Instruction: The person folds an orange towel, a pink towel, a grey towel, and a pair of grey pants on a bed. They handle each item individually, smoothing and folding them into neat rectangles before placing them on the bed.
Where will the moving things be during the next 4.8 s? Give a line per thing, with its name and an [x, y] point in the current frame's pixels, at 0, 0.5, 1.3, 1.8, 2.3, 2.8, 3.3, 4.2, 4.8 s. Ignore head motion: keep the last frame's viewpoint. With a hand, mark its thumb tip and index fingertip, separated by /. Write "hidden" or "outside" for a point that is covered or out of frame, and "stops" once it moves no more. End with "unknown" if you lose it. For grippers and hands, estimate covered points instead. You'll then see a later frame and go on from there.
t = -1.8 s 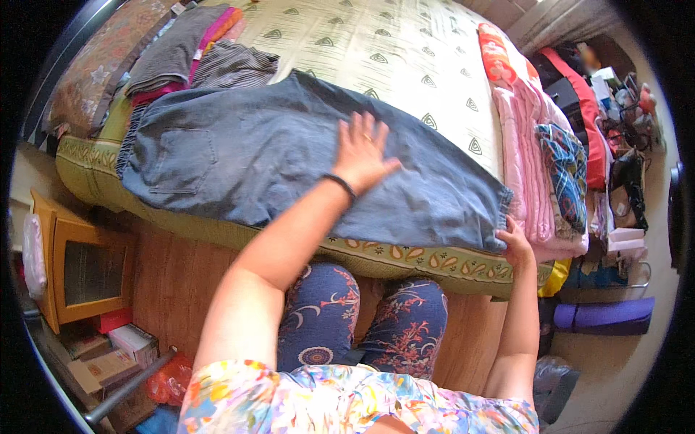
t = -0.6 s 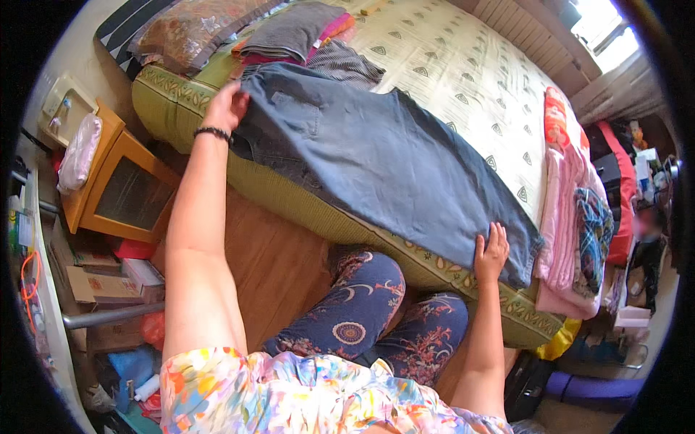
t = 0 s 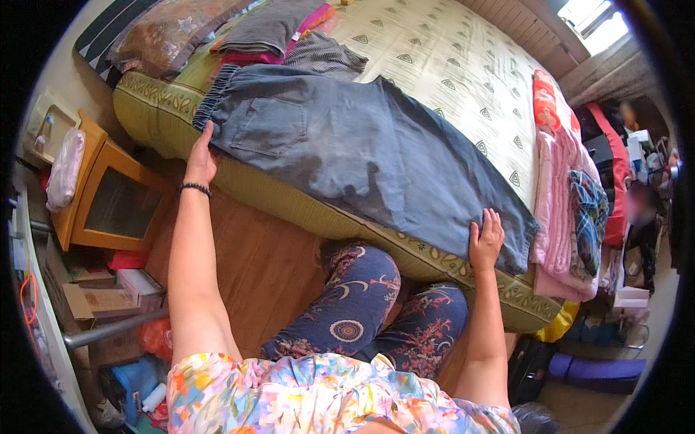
blue-grey pants: [364, 152] [369, 154] [411, 173] [407, 172] [391, 173] [383, 170] [377, 165] [314, 137] [308, 125]
left hand: [211, 122]/[220, 123] [199, 124]/[200, 126] [207, 125]/[210, 130] [193, 133]/[194, 138] [372, 129]/[366, 102] [394, 137]/[386, 110] [403, 111]/[386, 87] [212, 97]/[233, 105] [359, 144]/[362, 120]
right hand: [476, 224]/[488, 210] [474, 230]/[489, 214] [557, 241]/[556, 245] [515, 266]/[525, 261] [467, 184]/[486, 170] [514, 240]/[534, 240] [549, 254]/[546, 246] [400, 211]/[415, 180] [372, 181]/[382, 160]

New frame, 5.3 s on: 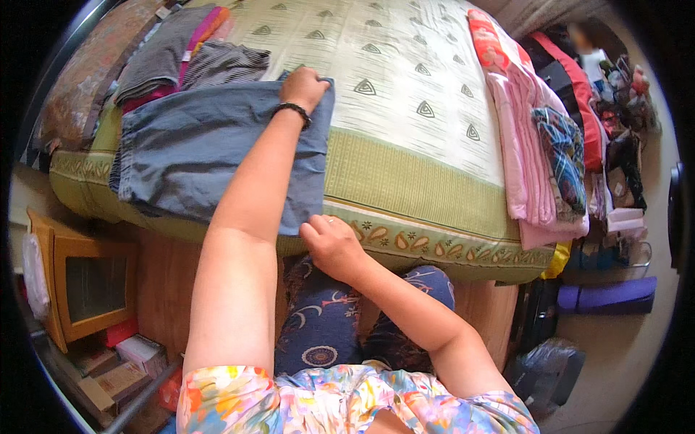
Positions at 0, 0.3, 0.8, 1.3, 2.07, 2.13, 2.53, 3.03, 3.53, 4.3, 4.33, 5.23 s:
blue-grey pants: [223, 152] [231, 149] [232, 150] [235, 152] [233, 160] [233, 162] [232, 159] [244, 135] [395, 167] [386, 166] [389, 165] [453, 182]
left hand: [330, 86]/[316, 84] [321, 87]/[311, 88] [314, 85]/[307, 89] [317, 90]/[312, 82] [230, 147]/[220, 118] [209, 145]/[197, 118] [143, 155]/[120, 150] [126, 135]/[121, 132] [291, 136]/[277, 118] [346, 139]/[337, 106] [339, 139]/[334, 106] [442, 173]/[431, 142]
right hand: [310, 244]/[310, 241] [309, 245]/[312, 238] [313, 235]/[321, 234] [304, 240]/[320, 237] [289, 127]/[308, 102] [287, 130]/[307, 103] [322, 155]/[349, 130] [361, 93]/[354, 65] [493, 183]/[501, 168] [448, 134]/[467, 123] [451, 131]/[468, 122] [492, 183]/[470, 173]

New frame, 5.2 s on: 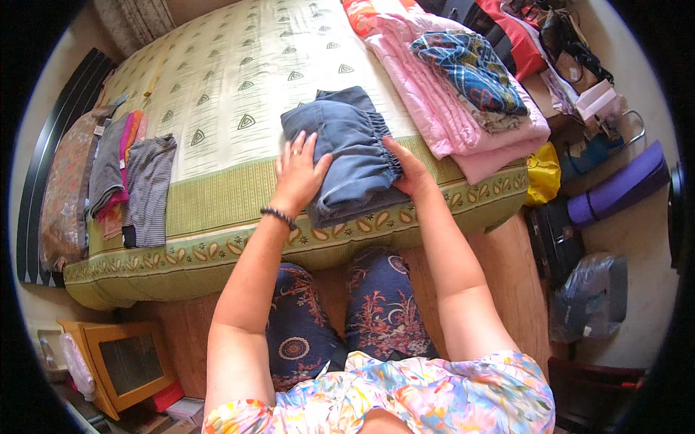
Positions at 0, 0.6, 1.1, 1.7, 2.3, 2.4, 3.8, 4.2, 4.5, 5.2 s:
blue-grey pants: [347, 157] [341, 153] [343, 153] [313, 172] [299, 172] [288, 175] [297, 170] stops
left hand: [326, 156]/[309, 135] [346, 190]/[331, 157] [341, 222]/[328, 174] [231, 193]/[252, 170] [221, 207]/[202, 187] [252, 214]/[236, 190] [219, 193]/[220, 182] [221, 190]/[222, 180] [218, 190]/[220, 182] [216, 190]/[217, 180]
right hand: [383, 138]/[366, 140] [371, 145]/[392, 111] [372, 155]/[389, 135] [260, 138]/[262, 104] [360, 166]/[389, 145] [355, 163]/[382, 147] [261, 208]/[257, 170] [253, 194]/[257, 157] [248, 201]/[247, 165] [376, 143]/[377, 119]

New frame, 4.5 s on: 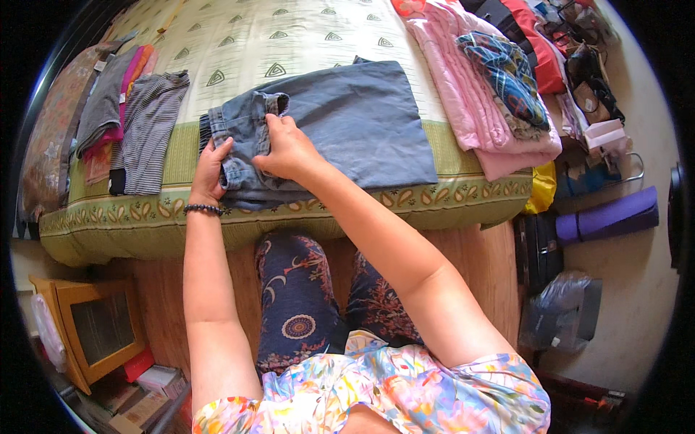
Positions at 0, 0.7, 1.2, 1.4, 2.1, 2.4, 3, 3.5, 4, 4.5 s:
blue-grey pants: [324, 130] [320, 132] [334, 130] [329, 131] [318, 133] [321, 130] [383, 126] [368, 127] [382, 126] [313, 107]
left hand: [231, 139]/[234, 130] [230, 137]/[231, 128] [318, 81]/[319, 74] [388, 105]/[372, 74] [219, 140]/[194, 134] [209, 139]/[215, 144] [382, 124]/[369, 96] [380, 117]/[370, 84] [334, 126]/[332, 124] [271, 121]/[269, 97]
right hand: [268, 154]/[273, 115] [406, 121]/[412, 98] [403, 131]/[403, 123] [425, 123]/[417, 119] [362, 125]/[376, 100] [317, 143]/[327, 112] [431, 127]/[426, 122] [376, 127]/[395, 101] [419, 119]/[412, 124] [368, 115]/[367, 88]

